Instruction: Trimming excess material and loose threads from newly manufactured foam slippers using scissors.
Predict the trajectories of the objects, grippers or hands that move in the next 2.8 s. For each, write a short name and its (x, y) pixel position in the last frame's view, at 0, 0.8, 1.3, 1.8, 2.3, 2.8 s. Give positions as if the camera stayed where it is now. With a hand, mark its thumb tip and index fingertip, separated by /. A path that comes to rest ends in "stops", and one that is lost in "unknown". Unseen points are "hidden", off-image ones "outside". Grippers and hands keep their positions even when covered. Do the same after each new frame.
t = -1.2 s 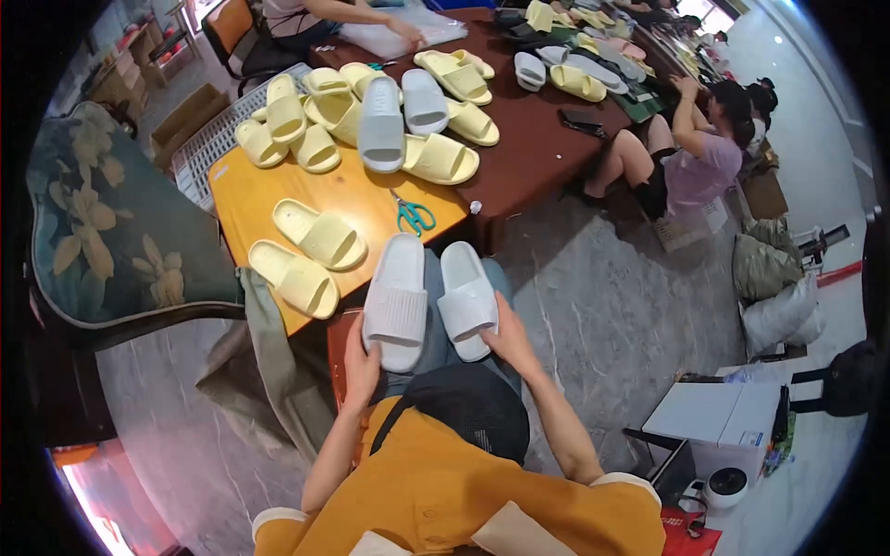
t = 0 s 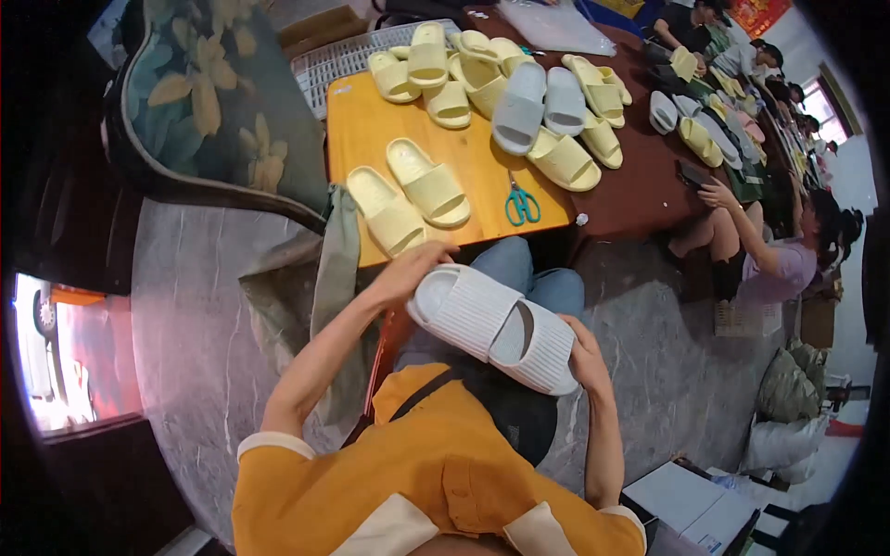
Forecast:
light gray foam slipper: (470, 310) (741, 111) hidden hidden hidden hidden
light gray foam slipper: (531, 347) (726, 122) hidden hidden hidden hidden
pale yellow foam slipper: (428, 182) (425, 184) (426, 179) (528, 288) (520, 299) (520, 299)
pale yellow foam slipper: (387, 213) (384, 217) (390, 221) (475, 269) (468, 283) (468, 281)
left hand: (435, 245)/(443, 250) (417, 198)/(400, 196) (413, 198)/(401, 193) (520, 306)/(500, 284) (518, 312)/(497, 293) (518, 310)/(497, 292)
right hand: (565, 329)/(553, 315) (742, 174)/(724, 170) (564, 309)/(553, 298) (564, 273)/(558, 263) (524, 257)/(527, 255) (523, 255)/(526, 255)

